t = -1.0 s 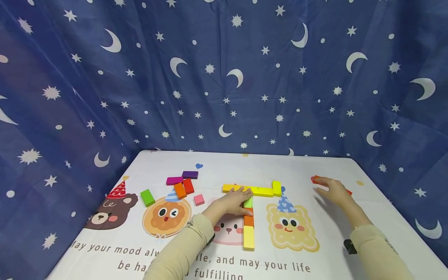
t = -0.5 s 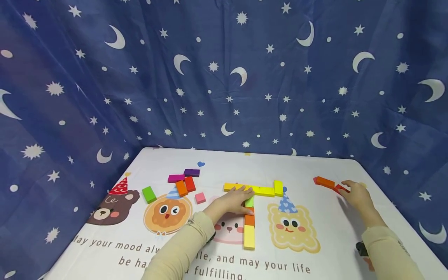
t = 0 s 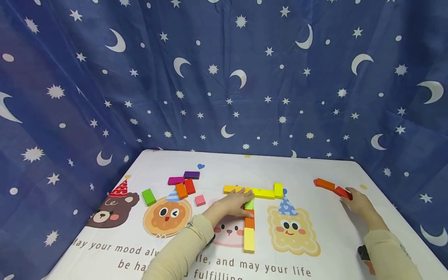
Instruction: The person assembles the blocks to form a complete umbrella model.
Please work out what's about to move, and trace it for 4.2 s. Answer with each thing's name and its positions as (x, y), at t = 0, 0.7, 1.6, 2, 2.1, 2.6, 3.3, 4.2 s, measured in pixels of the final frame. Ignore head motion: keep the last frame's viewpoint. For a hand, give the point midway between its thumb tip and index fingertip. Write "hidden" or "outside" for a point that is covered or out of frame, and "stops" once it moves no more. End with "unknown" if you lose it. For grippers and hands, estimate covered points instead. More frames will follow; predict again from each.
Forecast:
red block: (343, 193) (342, 192) (333, 184) (315, 181) (311, 180) (294, 175) (285, 173) (274, 170)
right hand: (344, 194) (344, 197) (335, 189) (317, 184) (312, 184) (294, 178) (285, 176) (274, 173)

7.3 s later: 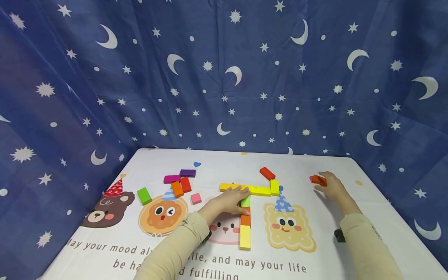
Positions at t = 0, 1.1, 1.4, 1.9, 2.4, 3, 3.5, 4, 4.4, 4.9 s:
orange block: (321, 180) (321, 180) (321, 181) (319, 181) (313, 179) (295, 174) (282, 168) (273, 162) (268, 160) (261, 159)
right hand: (316, 181) (325, 182) (324, 183) (322, 184) (316, 181) (298, 176) (285, 170) (274, 164) (269, 162) (263, 161)

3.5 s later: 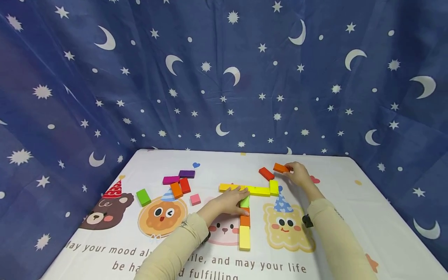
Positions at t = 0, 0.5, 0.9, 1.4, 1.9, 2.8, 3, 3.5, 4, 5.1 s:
orange block: (281, 168) (272, 162) (267, 160) (260, 160) (256, 160) (251, 165) stops
right hand: (284, 170) (273, 164) (269, 162) (263, 162) (259, 162) (253, 166) (254, 166) (255, 167) (255, 167) (261, 172)

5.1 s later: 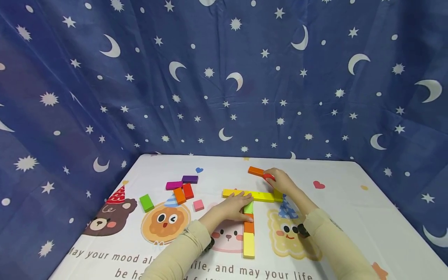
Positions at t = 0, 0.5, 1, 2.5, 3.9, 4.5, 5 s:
right hand: (264, 177) (264, 188) (261, 199) (248, 205) stops

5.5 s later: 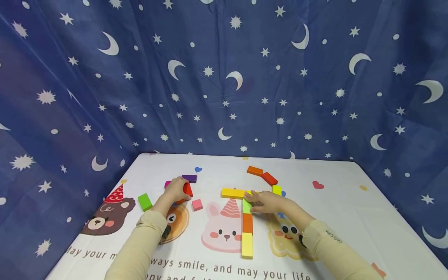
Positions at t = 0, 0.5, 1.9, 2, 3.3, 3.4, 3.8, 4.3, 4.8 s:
red block: (188, 190) (188, 190) (214, 186) stops
left hand: (189, 190) (189, 191) (216, 187) (217, 187) (220, 189) stops

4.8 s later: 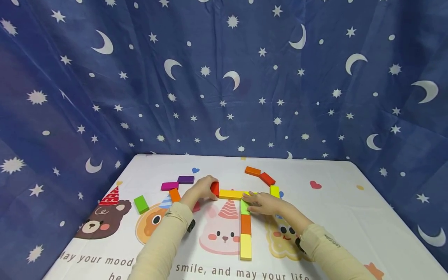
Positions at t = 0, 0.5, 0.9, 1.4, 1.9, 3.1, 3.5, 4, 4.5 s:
dark purple block: (186, 180) (186, 180) (187, 180) (190, 180) (190, 180) (192, 175) (198, 174) (207, 173) (213, 171)
left hand: (218, 189) (213, 182) (199, 180) (188, 179) (190, 180) (189, 177) (194, 179) (203, 178) (211, 174)

